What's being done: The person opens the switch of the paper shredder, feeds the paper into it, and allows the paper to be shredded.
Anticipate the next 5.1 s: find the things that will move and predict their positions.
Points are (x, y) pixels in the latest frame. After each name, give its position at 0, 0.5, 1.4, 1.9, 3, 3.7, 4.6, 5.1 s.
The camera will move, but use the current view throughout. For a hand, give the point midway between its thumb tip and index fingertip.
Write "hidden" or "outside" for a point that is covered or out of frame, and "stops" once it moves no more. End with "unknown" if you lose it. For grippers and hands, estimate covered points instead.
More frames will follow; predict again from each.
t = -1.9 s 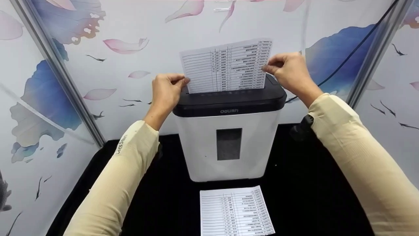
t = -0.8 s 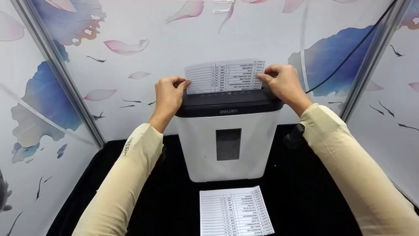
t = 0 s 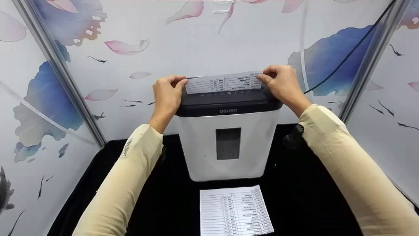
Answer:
left hand: (190, 80) (190, 84) (183, 93) (187, 111) (200, 157) (208, 184) (204, 207) (206, 211)
right hand: (260, 78) (264, 78) (270, 88) (273, 102) (267, 143) (263, 170) (263, 200) (265, 204)

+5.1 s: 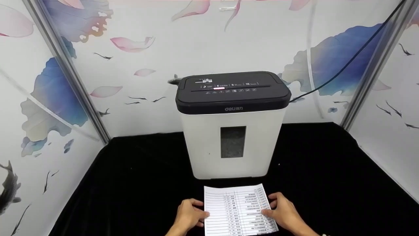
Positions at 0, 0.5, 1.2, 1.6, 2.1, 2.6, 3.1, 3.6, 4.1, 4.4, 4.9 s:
printed paper sheet: (238, 210) (236, 208) (233, 196) (235, 189) (236, 183) (237, 174) (240, 160) (240, 138) (238, 111) (236, 94) (234, 72)
left hand: (209, 209) (209, 208) (206, 196) (208, 194) (205, 187) (205, 178) (205, 166) (201, 144) (197, 118) (196, 101) (194, 79)
right hand: (268, 204) (267, 205) (265, 198) (266, 194) (268, 186) (273, 178) (277, 163) (279, 142) (277, 116) (277, 97) (275, 77)

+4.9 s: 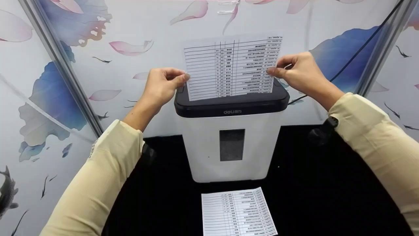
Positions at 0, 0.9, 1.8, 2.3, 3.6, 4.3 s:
printed paper sheet: (231, 68) (230, 66) (229, 77) (228, 80) hidden hidden
left hand: (192, 78) (194, 74) (196, 78) (197, 86) (194, 85) (198, 111)
right hand: (272, 75) (264, 72) (264, 83) (263, 81) (266, 78) (260, 105)

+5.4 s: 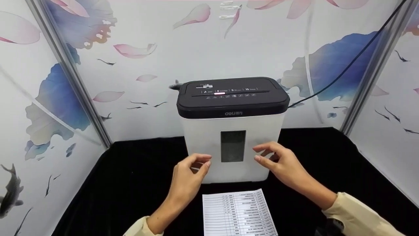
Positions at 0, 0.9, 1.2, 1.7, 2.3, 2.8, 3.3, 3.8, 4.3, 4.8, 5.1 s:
printed paper sheet: (238, 214) (238, 214) (238, 214) (237, 216) (236, 215) (236, 213) (236, 211) (235, 208) (236, 201) (238, 188) (236, 180)
left hand: (213, 160) (214, 197) (209, 207) (209, 212) (208, 215) (207, 213) (207, 211) (208, 208) (207, 198) (207, 188) (204, 180)
right hand: (256, 154) (264, 182) (266, 195) (267, 203) (266, 206) (267, 205) (267, 200) (266, 206) (269, 201) (272, 187) (270, 178)

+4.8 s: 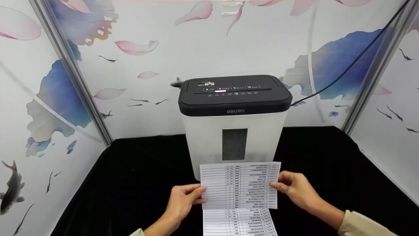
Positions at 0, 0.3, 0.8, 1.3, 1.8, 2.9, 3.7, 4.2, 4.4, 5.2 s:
printed paper sheet: (240, 186) (238, 178) (236, 156) (235, 130) (236, 101) (233, 65) (233, 73) (232, 75) (230, 77) (229, 85)
left hand: (208, 186) (205, 178) (202, 157) (200, 133) (197, 104) (199, 72) (201, 81) (200, 75) (199, 76) (197, 82)
right hand: (274, 185) (271, 176) (272, 152) (271, 130) (274, 100) (269, 67) (269, 77) (268, 81) (266, 77) (271, 75)

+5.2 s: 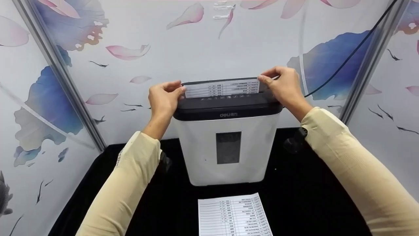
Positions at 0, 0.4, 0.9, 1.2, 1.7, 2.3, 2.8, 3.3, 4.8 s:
left hand: (188, 87) (189, 91) (190, 97) (194, 106) (198, 123) (202, 147) (204, 164) (206, 187) (203, 220)
right hand: (262, 78) (263, 80) (261, 88) (263, 93) (266, 109) (267, 132) (264, 150) (262, 167) (264, 206)

